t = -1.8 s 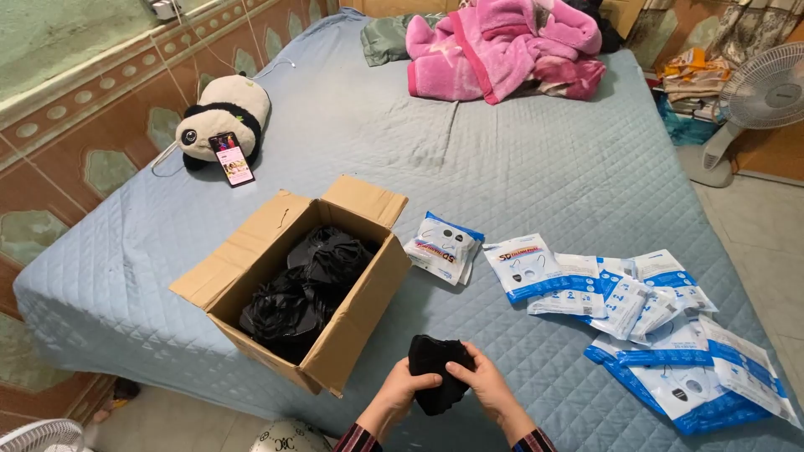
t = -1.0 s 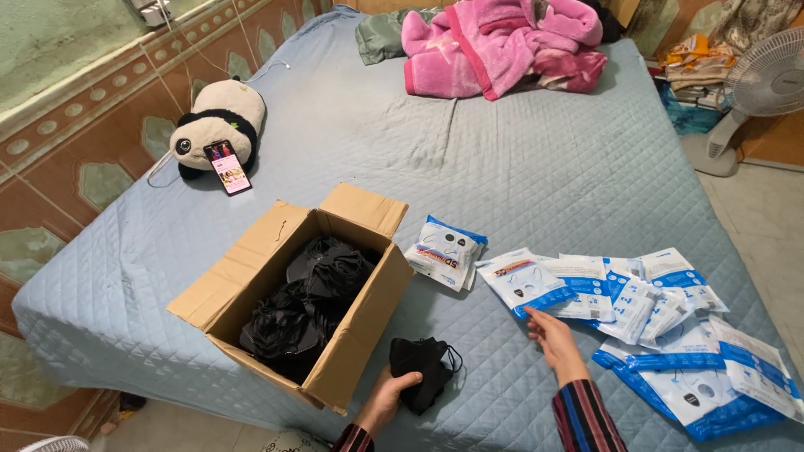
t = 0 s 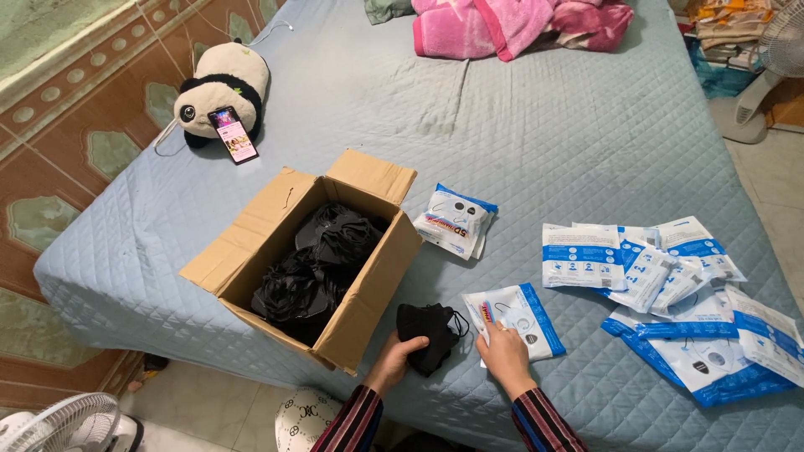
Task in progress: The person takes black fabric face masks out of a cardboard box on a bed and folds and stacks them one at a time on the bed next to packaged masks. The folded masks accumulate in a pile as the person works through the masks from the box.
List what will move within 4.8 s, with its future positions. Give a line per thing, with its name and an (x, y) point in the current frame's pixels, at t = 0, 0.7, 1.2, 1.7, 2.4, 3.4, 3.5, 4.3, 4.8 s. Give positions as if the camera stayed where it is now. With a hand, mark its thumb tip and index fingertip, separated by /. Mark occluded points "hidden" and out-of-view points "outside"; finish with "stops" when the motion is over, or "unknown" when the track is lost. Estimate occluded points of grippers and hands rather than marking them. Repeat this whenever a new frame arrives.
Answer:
stack of black face masks: (427, 335) (429, 336) (433, 334) (454, 345) (463, 344) (470, 361) (470, 363) (465, 364) (472, 360)
left hand: (424, 341)/(428, 329) (424, 344)/(426, 330) (428, 342)/(427, 326) (448, 352)/(447, 340) (455, 351)/(455, 325) (461, 357)/(468, 329) (461, 357)/(468, 331) (471, 346)/(461, 332) (465, 353)/(470, 330)
right hand: (482, 337)/(486, 319) (487, 334)/(488, 332) (483, 335)/(490, 336) (481, 344)/(483, 337) (484, 344)/(490, 341) (492, 336)/(493, 332) (492, 337)/(494, 335) (487, 351)/(491, 357) (486, 352)/(493, 362)

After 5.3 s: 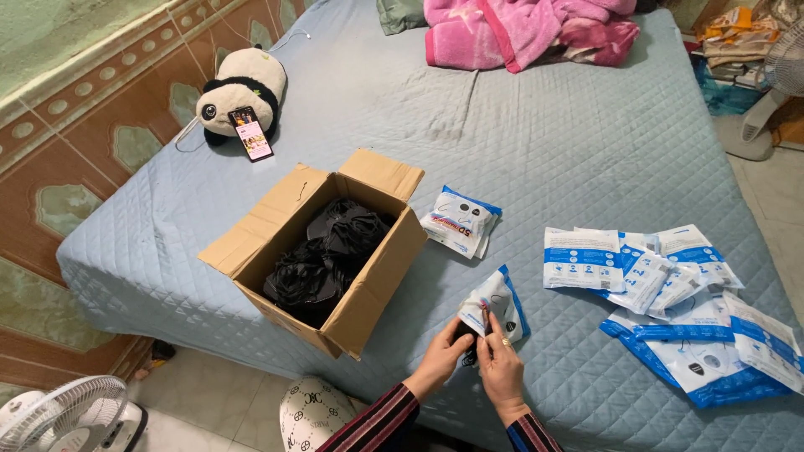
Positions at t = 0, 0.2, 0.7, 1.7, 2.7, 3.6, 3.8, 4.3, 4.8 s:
white and blue mask pouch: (495, 310) (478, 310) (471, 311) (518, 241) stops
thick stack of black face masks: (348, 229) (348, 229) (348, 229) (348, 229) (348, 229) (354, 227) (356, 225) (365, 221) (362, 201)
left hand: (469, 341)/(471, 314) (465, 332)/(472, 320) (459, 327)/(462, 318) (446, 324)/(452, 318) (431, 406)/(438, 393) (346, 232)/(330, 240) (351, 235)/(332, 229) (355, 225)/(332, 204) (341, 205)/(331, 183)
right hand: (480, 342)/(484, 344) (462, 351)/(467, 351) (495, 344)/(489, 337) (539, 278)/(550, 273) (506, 336)/(516, 313) stops

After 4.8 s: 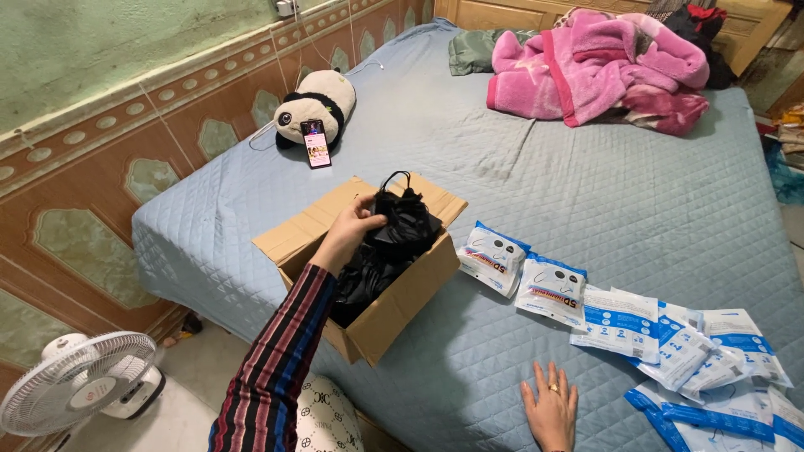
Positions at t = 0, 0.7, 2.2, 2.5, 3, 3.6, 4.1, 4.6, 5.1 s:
thick stack of black face masks: (402, 220) (489, 368) (530, 375) (539, 380) stops
black face mask: hidden hidden hidden hidden hidden hidden (582, 368) (553, 373) (512, 327)
left hand: (382, 220)/(376, 198) (469, 344)/(462, 330) (475, 368)/(475, 351) (496, 372)/(496, 354) (513, 382)/(508, 359) (514, 385)/(512, 355) (505, 381)/(502, 373) (487, 370)/(495, 364) (460, 335)/(462, 326)
right hand: (523, 384)/(538, 365) (519, 376)/(497, 366) (556, 382)/(528, 371) (569, 387)/(542, 379) (561, 391)/(536, 381) (556, 395)/(535, 385) stops

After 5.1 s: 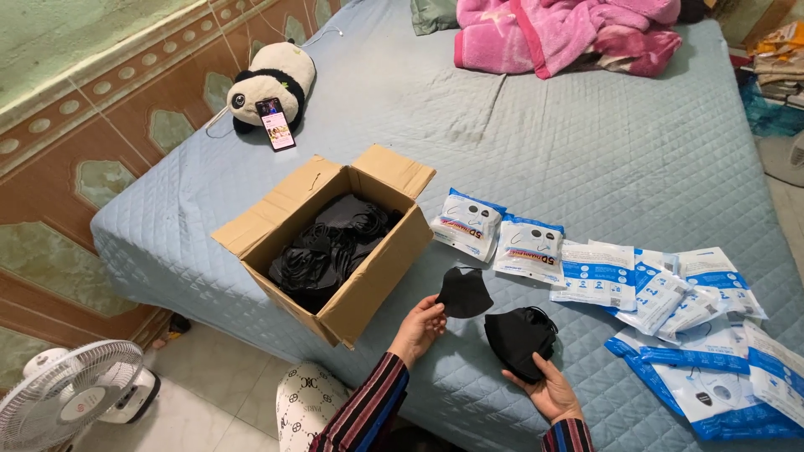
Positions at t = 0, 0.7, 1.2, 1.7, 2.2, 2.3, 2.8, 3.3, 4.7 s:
black face mask: hidden hidden hidden hidden (510, 332) (507, 331) (458, 297) stops
left hand: (440, 305)/(443, 296) (435, 313)/(440, 301) (465, 318)/(461, 301) (484, 341)/(485, 312) (479, 338)/(481, 333) (476, 332)/(478, 328) (430, 302)/(429, 294) (430, 298)/(429, 291) (487, 330)/(481, 302)

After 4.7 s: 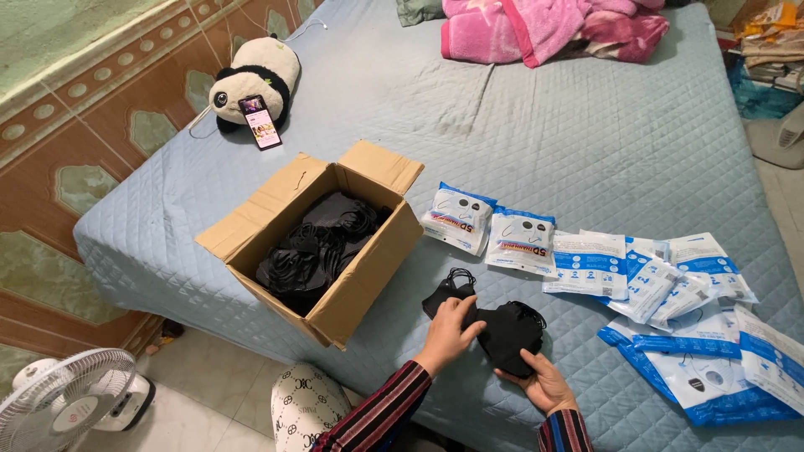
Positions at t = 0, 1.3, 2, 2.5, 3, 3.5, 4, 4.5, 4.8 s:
black face mask: hidden (457, 300) (450, 279) (455, 302) (453, 301) (450, 295) stops
black face mask: hidden hidden hidden hidden hidden hidden (492, 331) (485, 330) (472, 318)
left hand: (481, 326)/(474, 297) (428, 308)/(430, 302) (426, 292)/(426, 286) (429, 305)/(430, 299) (428, 304)/(429, 300) (479, 329)/(475, 310) (474, 328)/(474, 321) (461, 325)/(465, 318) (450, 314)/(452, 308)

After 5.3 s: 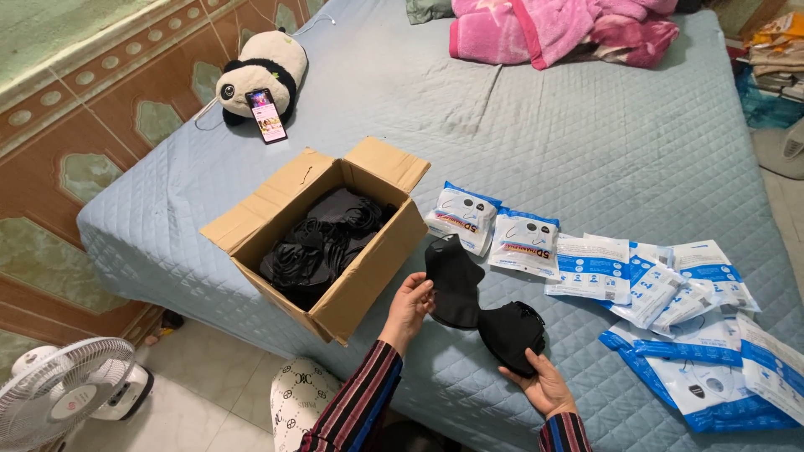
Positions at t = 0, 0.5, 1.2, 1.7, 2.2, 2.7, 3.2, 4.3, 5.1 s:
black face mask: (452, 270) (443, 284) (455, 301) (457, 300) (452, 307) (452, 307) (452, 307) hidden hidden
black face mask: hidden hidden hidden hidden hidden (503, 327) (472, 291) (453, 298) (449, 293)
left hand: (429, 283)/(425, 275) (420, 295)/(417, 289) (428, 303)/(429, 297) (454, 304)/(453, 300) (481, 333)/(479, 309) (471, 326)/(475, 320) (442, 298)/(445, 293) (427, 300)/(431, 295) (482, 322)/(476, 300)

